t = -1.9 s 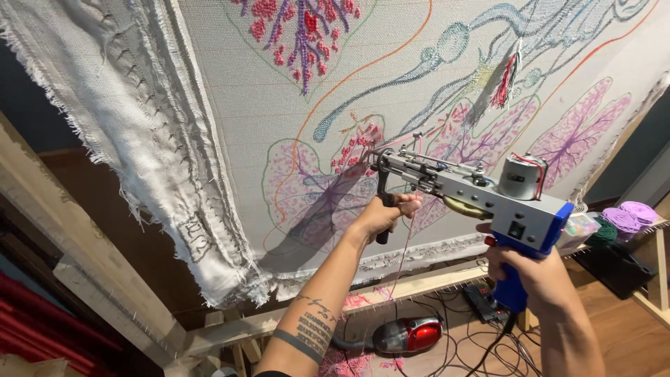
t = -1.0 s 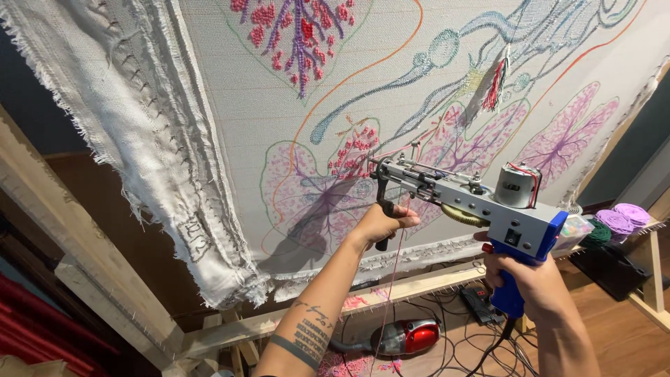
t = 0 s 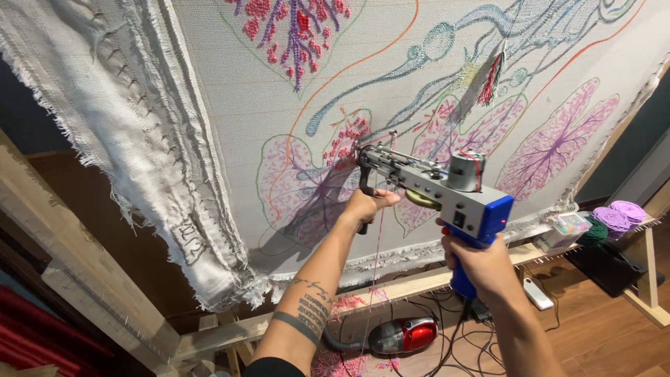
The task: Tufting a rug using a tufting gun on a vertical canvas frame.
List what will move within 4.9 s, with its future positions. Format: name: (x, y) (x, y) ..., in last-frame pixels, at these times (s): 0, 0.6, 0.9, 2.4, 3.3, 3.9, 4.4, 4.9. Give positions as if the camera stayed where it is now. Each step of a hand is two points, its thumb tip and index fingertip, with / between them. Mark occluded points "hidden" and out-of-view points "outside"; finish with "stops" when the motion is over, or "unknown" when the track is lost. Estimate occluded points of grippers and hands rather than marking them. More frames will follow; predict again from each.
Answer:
silver and blue tufting gun: (434, 191) (424, 186) (425, 177) (496, 202) (468, 193) (422, 183) (425, 178) (481, 185)
left hand: (397, 201)/(391, 197) (390, 190)/(384, 185) (390, 185)/(384, 178) (417, 216)/(413, 222) (409, 204)/(396, 210) (392, 184)/(385, 180) (396, 182)/(387, 177) (407, 192)/(413, 193)
right hand: (443, 243)/(448, 233) (430, 233)/(430, 226) (431, 227)/(432, 222) (512, 258)/(498, 233) (481, 247)/(473, 225) (437, 236)/(432, 226) (438, 228)/(436, 228) (499, 237)/(490, 212)

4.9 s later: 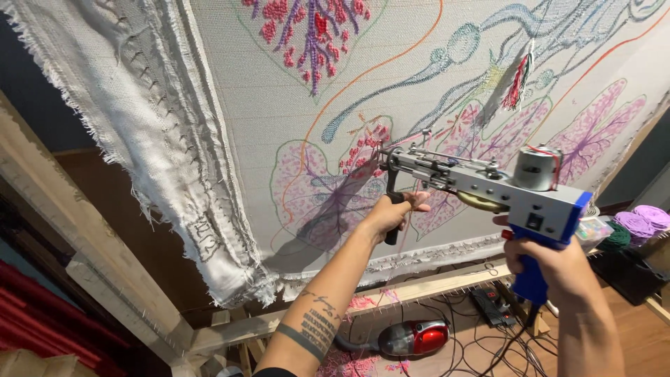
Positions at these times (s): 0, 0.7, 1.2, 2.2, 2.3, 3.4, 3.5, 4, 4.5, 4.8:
silver and blue tufting gun: (498, 193) (512, 204) (496, 200) (436, 188) (437, 188) (525, 217) (507, 217) (378, 250) (367, 287) (375, 296)
left hand: (421, 198)/(427, 199) (434, 220)/(426, 224) (429, 219)/(423, 222) (403, 190)/(395, 184) (404, 192)/(396, 185) (427, 207)/(432, 205) (409, 213)/(413, 211) (317, 285)/(322, 276) (312, 321)/(318, 315) (321, 329)/(326, 325)
right hand: (517, 247)/(508, 221) (529, 260)/(523, 231) (515, 259)/(505, 233) (450, 242)/(450, 241) (453, 242)/(454, 241) (542, 274)/(533, 229) (525, 270)/(509, 233) (440, 182)/(432, 161) (396, 186)/(391, 154) (398, 184)/(396, 147)

